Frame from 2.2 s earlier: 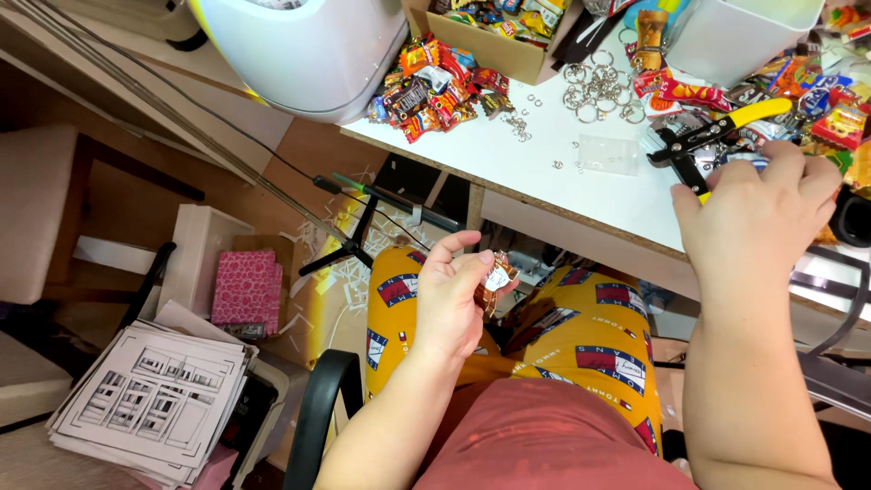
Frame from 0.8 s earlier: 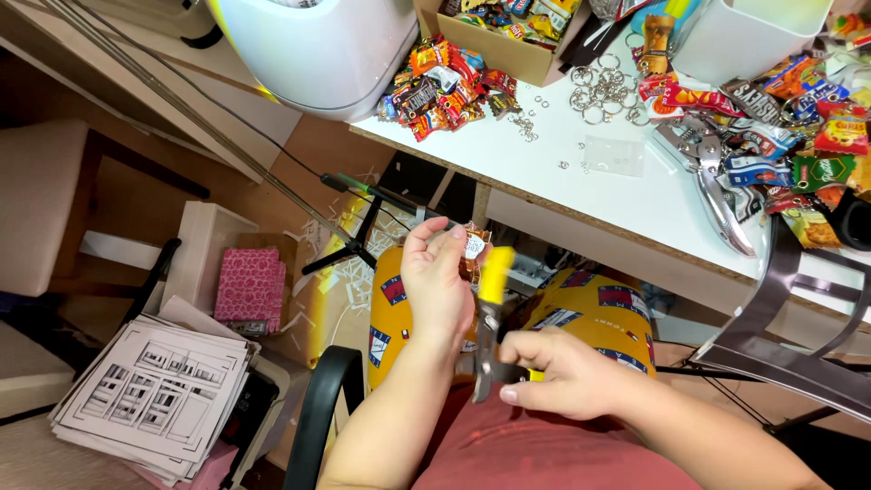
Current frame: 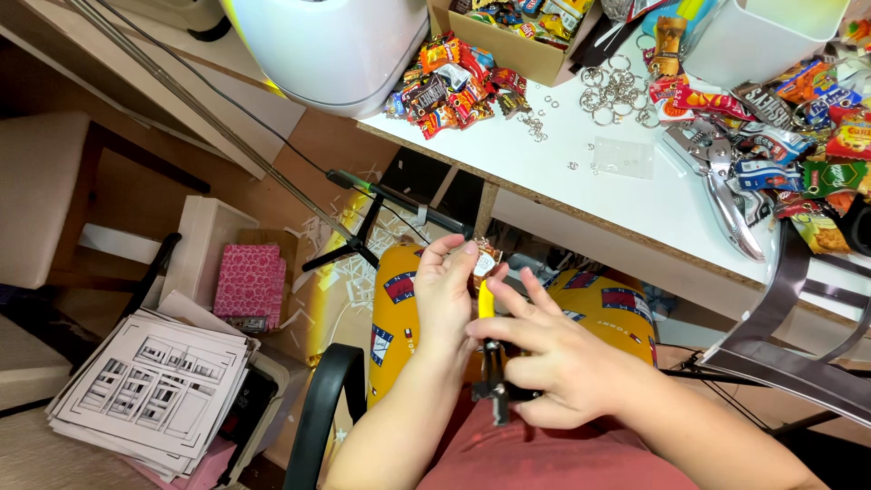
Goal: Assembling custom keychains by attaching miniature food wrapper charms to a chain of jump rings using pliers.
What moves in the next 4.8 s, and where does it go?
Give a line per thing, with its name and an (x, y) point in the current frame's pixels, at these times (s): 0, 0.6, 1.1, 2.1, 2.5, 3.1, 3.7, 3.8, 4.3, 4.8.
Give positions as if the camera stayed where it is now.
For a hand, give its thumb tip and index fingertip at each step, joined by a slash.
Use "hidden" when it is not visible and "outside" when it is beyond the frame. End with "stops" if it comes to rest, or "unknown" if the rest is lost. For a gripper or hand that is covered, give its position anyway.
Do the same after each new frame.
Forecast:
yellow-handled black pliers: (494, 365) (534, 291) (531, 284) (531, 288) (533, 288) (536, 293) stops
brown and white wrapper charm: (485, 263) (502, 273) (501, 280) (505, 284) (508, 285) (509, 290) stops
left hand: (473, 245)/(461, 242) (489, 252)/(473, 243) (493, 258)/(482, 248) (497, 262)/(487, 256) (501, 263)/(491, 258) (500, 266)/(490, 261) stops
right hand: (513, 394)/(531, 386) (524, 305)/(534, 267) (523, 286)/(537, 254) (526, 293)/(533, 257) (527, 293)/(535, 258) (527, 301)/(537, 266) stops

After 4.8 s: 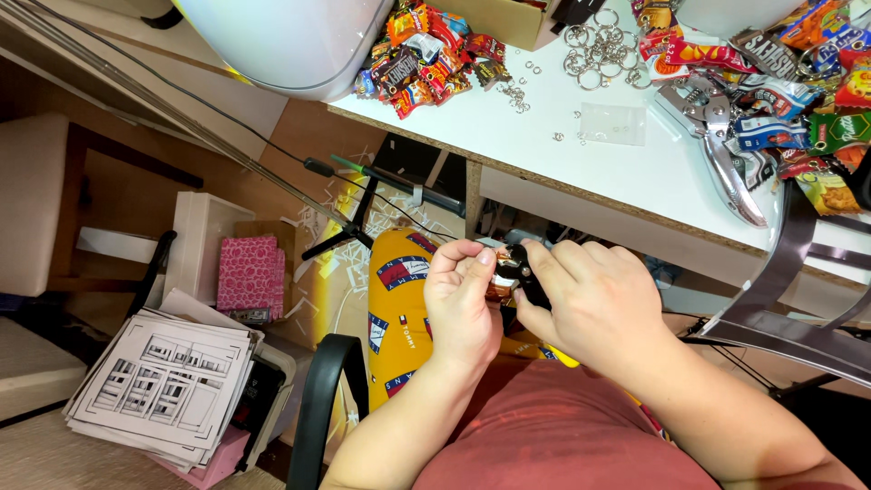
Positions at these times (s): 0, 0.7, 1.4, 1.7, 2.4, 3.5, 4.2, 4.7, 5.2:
yellow-handled black pliers: (528, 278) (530, 273) (528, 272) (528, 273) (587, 339) (574, 337) (559, 293) (543, 274) (574, 292)
brown and white wrapper charm: (501, 275) (503, 269) (501, 269) (501, 269) (516, 282) (522, 289) (505, 269) (462, 250) (494, 250)
left hand: (487, 250)/(475, 248) (488, 247)/(480, 245) (486, 246)/(476, 246) (485, 248)/(475, 247) (503, 252)/(497, 245) (525, 288)/(509, 242) (510, 265)/(486, 222) (459, 241)/(428, 215) (485, 242)/(453, 213)
right hand: (518, 287)/(529, 248) (521, 285)/(532, 246) (517, 285)/(528, 247) (518, 280)/(528, 246) (540, 270)/(521, 256) (538, 275)/(532, 275) (536, 320)/(548, 254) (555, 280)/(542, 288) (579, 307)/(529, 299)

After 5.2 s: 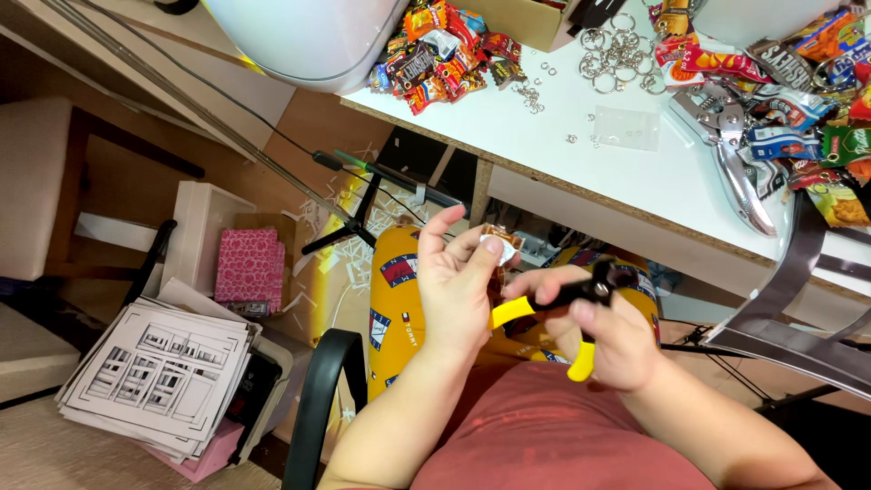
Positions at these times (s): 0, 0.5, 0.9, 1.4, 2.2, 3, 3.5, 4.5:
yellow-handled black pliers: (581, 294) (595, 286) (563, 294) (566, 301) (573, 297) (554, 291) (555, 291) (557, 299)
brown and white wrapper charm: (499, 250) (516, 304) (514, 309) (514, 318) (522, 280) (516, 281) (513, 280) (517, 286)
left hand: (492, 242)/(460, 212) (518, 302)/(500, 229) (522, 314)/(508, 229) (526, 321)/(515, 229) (522, 280)/(484, 234) (506, 275)/(484, 239) (497, 271)/(485, 249) (498, 272)/(481, 260)
right hand: (586, 309)/(536, 299) (589, 274)/(576, 248) (593, 283)/(562, 253) (579, 296)/(557, 265) (557, 302)/(591, 288) (542, 291)/(577, 282) (544, 281)/(581, 286) (543, 301)/(574, 288)

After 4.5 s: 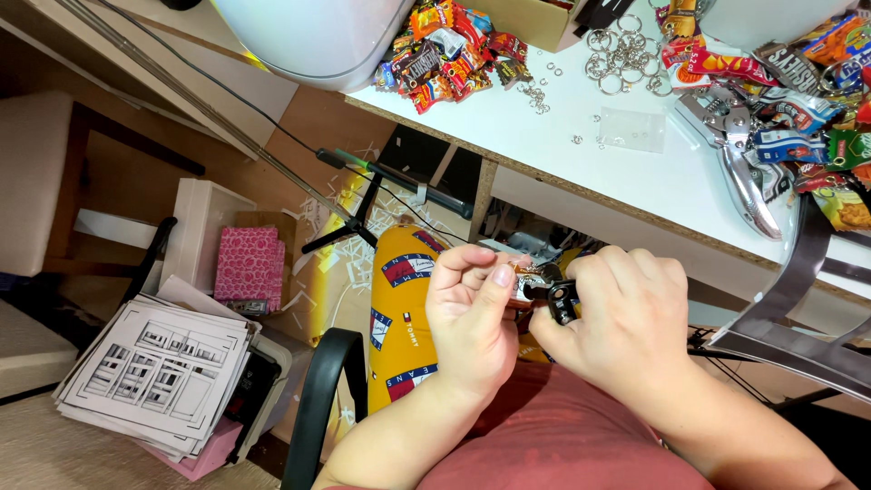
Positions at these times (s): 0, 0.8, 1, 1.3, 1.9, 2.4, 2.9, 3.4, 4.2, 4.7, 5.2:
yellow-handled black pliers: (563, 298) (560, 293) (560, 294) (560, 296) (560, 298) (556, 297) (559, 295) (623, 334) (620, 346) (603, 346) (601, 314)
brown and white wrapper charm: (524, 284) (524, 282) (525, 284) (527, 285) (527, 285) (523, 287) (523, 285) (540, 292) (540, 305) (541, 309) (529, 297)
left hand: (505, 270)/(488, 258) (511, 272)/(496, 266) (515, 275)/(500, 267) (513, 275)/(498, 267) (514, 275)/(500, 269) (511, 277)/(497, 271) (511, 270)/(496, 263) (537, 279)/(516, 251) (535, 295)/(522, 256) (543, 304)/(531, 259) (534, 297)/(510, 247)
right hand: (549, 300)/(581, 286) (553, 295)/(580, 277) (554, 299)/(581, 278) (552, 300)/(584, 289) (552, 300)/(591, 297) (546, 302)/(586, 300) (550, 299)/(588, 297) (611, 250)/(586, 275) (547, 289)/(546, 293) (556, 292)/(559, 298) (588, 340)/(586, 286)

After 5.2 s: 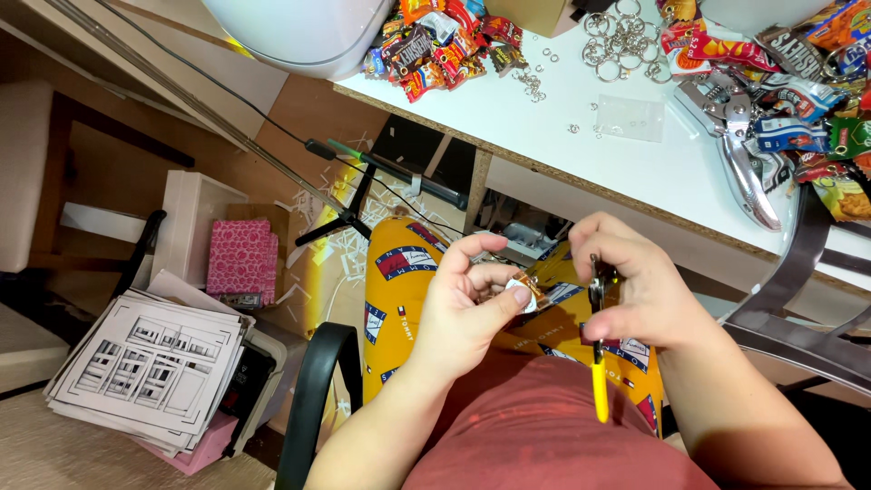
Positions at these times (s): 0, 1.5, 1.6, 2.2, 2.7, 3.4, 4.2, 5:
yellow-handled black pliers: (597, 310) (596, 292) (582, 294) (562, 287) (557, 294) (572, 292) (550, 288) (541, 282)
brown and white wrapper charm: (524, 294) (525, 304) (527, 310) (519, 322) (519, 322) (521, 295) (503, 298) (499, 294)
left hand: (529, 294)/(505, 243) (526, 306)/(502, 229) (530, 314)/(507, 231) (527, 325)/(505, 220) (526, 324)/(511, 221) (527, 304)/(491, 222) (515, 301)/(463, 265) (509, 299)/(467, 260)
right hand: (584, 338)/(582, 282) (586, 264)/(589, 244) (614, 269)/(588, 245) (582, 281)/(563, 263) (571, 273)/(571, 270) (606, 290)/(586, 257) (566, 292)/(576, 267) (559, 295)/(576, 288)

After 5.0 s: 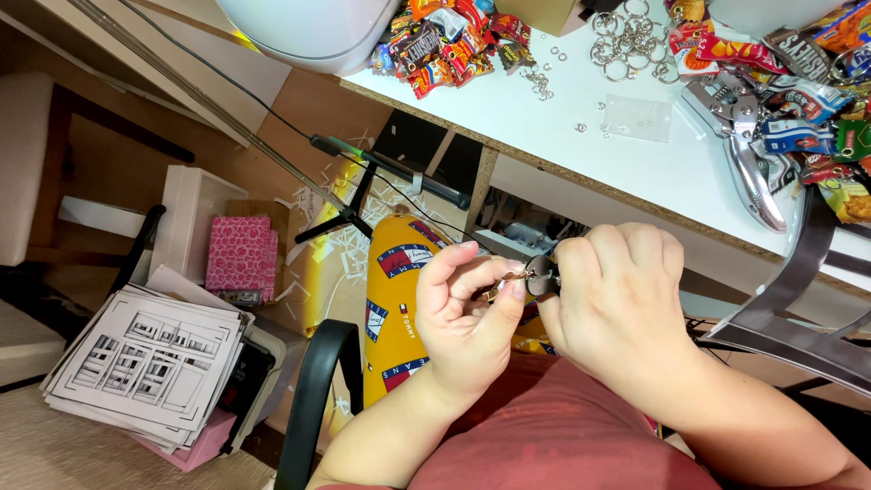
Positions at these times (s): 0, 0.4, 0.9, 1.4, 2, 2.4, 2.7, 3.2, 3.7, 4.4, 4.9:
left hand: (517, 290)/(474, 250) (518, 288)/(478, 252) (520, 286)/(482, 250) (521, 290)/(485, 260) (520, 284)/(492, 261) (522, 285)/(491, 262) (525, 288)/(494, 262) (529, 290)/(499, 264) (529, 290)/(504, 269) (525, 287)/(497, 271) (522, 290)/(496, 276)
right hand: (565, 287)/(583, 280) (570, 289)/(585, 279) (568, 292)/(577, 264) (564, 304)/(570, 267) (560, 303)/(568, 267) (559, 300)/(574, 275) (556, 302)/(576, 280) (552, 297)/(576, 267) (554, 303)/(579, 283) (548, 305)/(572, 281) (549, 307)/(578, 294)

